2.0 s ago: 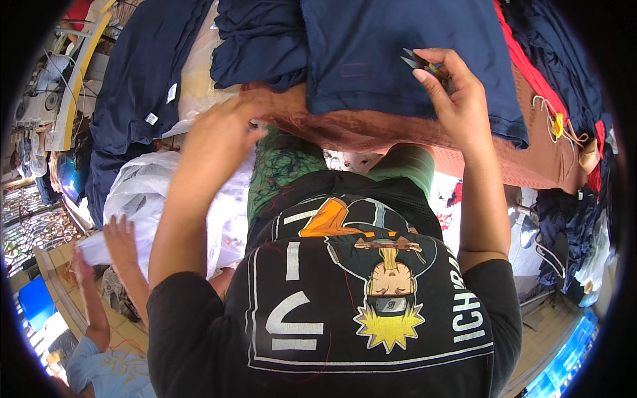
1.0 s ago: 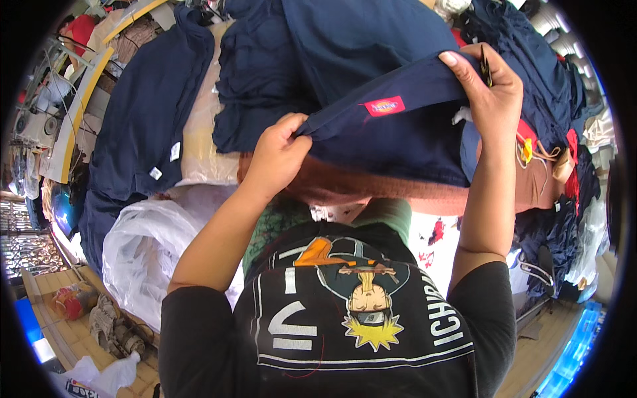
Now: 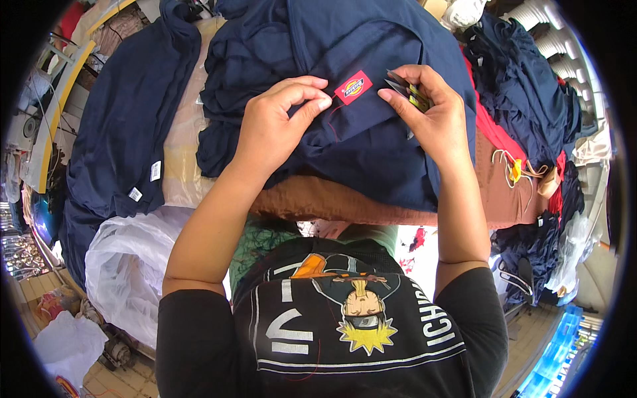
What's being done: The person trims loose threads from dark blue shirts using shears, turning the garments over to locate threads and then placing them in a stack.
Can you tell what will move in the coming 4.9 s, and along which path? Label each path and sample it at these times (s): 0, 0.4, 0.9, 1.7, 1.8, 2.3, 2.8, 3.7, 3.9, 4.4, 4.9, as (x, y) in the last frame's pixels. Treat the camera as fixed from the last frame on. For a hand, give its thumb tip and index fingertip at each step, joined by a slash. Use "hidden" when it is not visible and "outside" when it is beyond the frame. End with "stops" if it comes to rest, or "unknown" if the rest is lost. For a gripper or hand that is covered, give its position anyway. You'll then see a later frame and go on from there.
dark blue shirt with red label: (368, 99) (366, 110) (368, 104) (408, 162) (408, 162) (408, 162) (412, 94) (401, 18) (408, 51) (353, 73) (357, 106)
yellow-handled thread snips: (408, 92) (399, 93) (376, 109) (521, 131) (549, 165) (530, 171) (550, 190) (496, 46) (489, 91) (425, 151) (416, 195)
left hand: (328, 104)/(325, 96) (339, 119)/(334, 108) (335, 115)/(334, 106) (267, 76)/(264, 67) (298, 102)/(282, 79) (301, 226)/(289, 218) outside (280, 88)/(280, 75) (205, 126)/(203, 115) (372, 136)/(387, 127) (378, 175)/(376, 167)
right hand: (387, 93)/(397, 77) (382, 105)/(392, 85) (372, 115)/(374, 101) (514, 138)/(526, 124) (538, 163)/(550, 150) (527, 173)/(535, 155) (555, 181)/(562, 172) (478, 33)/(474, 29) (464, 70)/(461, 69) (401, 143)/(400, 139) (394, 184)/(396, 179)

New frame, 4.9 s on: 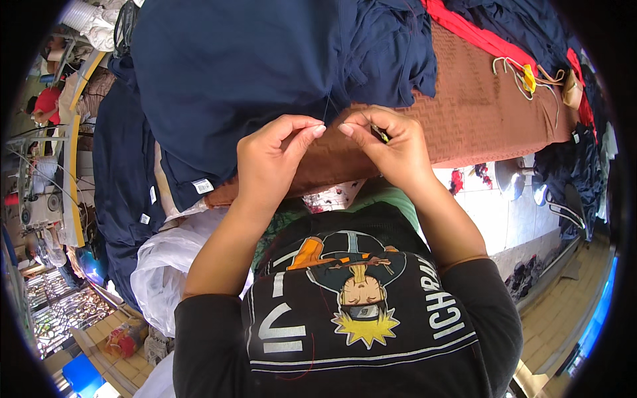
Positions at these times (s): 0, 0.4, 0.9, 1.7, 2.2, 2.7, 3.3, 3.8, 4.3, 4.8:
dark blue shirt with red label: (239, 75) (239, 77) (237, 74) (242, 73) (241, 71) (243, 61) (231, 44) (236, 37) (223, 43) (218, 51)
yellow-handled thread snips: (378, 132) (358, 152) (367, 93) (381, 122) (353, 105) (404, 74) (413, 58) (446, 94) (435, 72) (415, 75)
left hand: (317, 126)/(313, 119) (328, 116)/(333, 114) (333, 135)/(332, 125) (335, 110)/(336, 105) (335, 116)/(339, 111) (316, 163)/(315, 161) (331, 62)/(351, 14) (376, 69)/(390, 58) (364, 59)/(356, 63) (376, 65)/(360, 61)
right hand: (344, 129)/(348, 122) (343, 151)/(338, 140) (334, 100)/(336, 102) (350, 120)/(357, 110) (355, 112)/(349, 92) (383, 76)/(387, 55) (379, 49)/(375, 45) (397, 81)/(398, 76) (422, 82)/(426, 60) (401, 85)/(404, 70)

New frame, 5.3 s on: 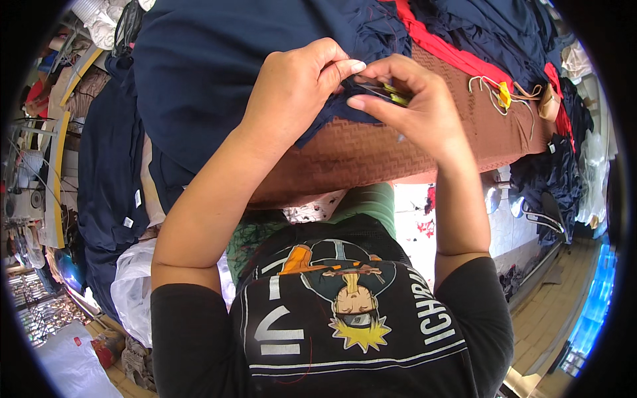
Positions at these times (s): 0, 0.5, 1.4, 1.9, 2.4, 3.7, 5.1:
dark blue shirt with red label: (219, 70) (215, 73) (215, 72) (215, 74) (196, 44) (247, 68) (233, 70)
yellow-handled thread snips: (383, 91) (392, 86) (383, 103) (375, 100) (422, 87) (384, 99) (368, 111)
left hand: (353, 66)/(345, 66) (353, 84)/(351, 81) (348, 77)/(344, 77) (348, 71)/(347, 75) (298, 146)/(313, 131) (333, 149)/(338, 140) (320, 119)/(317, 91)
right hand: (356, 98)/(364, 77) (366, 85)/(369, 76) (385, 110)/(389, 99) (380, 110)/(384, 98) (415, 94)/(418, 74) (364, 82)/(374, 98) (352, 123)/(365, 101)

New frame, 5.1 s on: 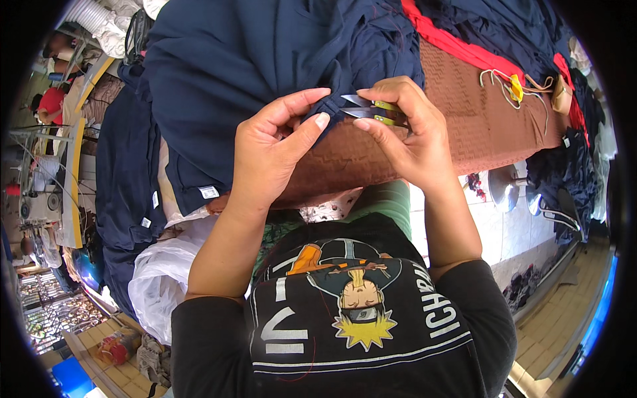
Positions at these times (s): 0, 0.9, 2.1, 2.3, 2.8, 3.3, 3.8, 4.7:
dark blue shirt with red label: (239, 75) (234, 74) (234, 71) (236, 72) (242, 19) (243, 18) outside (259, 65)
yellow-handled thread snips: (373, 109) (365, 104) (363, 109) (370, 106) (416, 70) (396, 15) hidden (484, 37)
left hand: (327, 119)/(323, 91) (321, 118)/(316, 87) (321, 121)/(324, 112) (320, 119)/(324, 113) (296, 81)/(313, 77) (348, 26)/(327, 18) unknown
right hand: (358, 121)/(370, 99) (353, 119)/(360, 92) (361, 120)/(358, 101) (366, 115)/(366, 99) (396, 75)/(404, 62) outside/(400, 5) unknown

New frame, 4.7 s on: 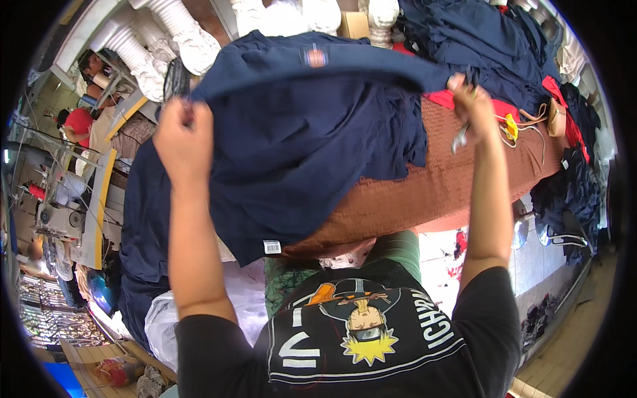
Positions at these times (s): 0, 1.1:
dark blue shirt with red label: (294, 139) (292, 121)
yellow-handled thread snips: (469, 92) (480, 78)
left hand: (199, 102)/(190, 101) (147, 77)/(144, 70)
right hand: (451, 78)/(451, 81) (456, 54)/(454, 43)

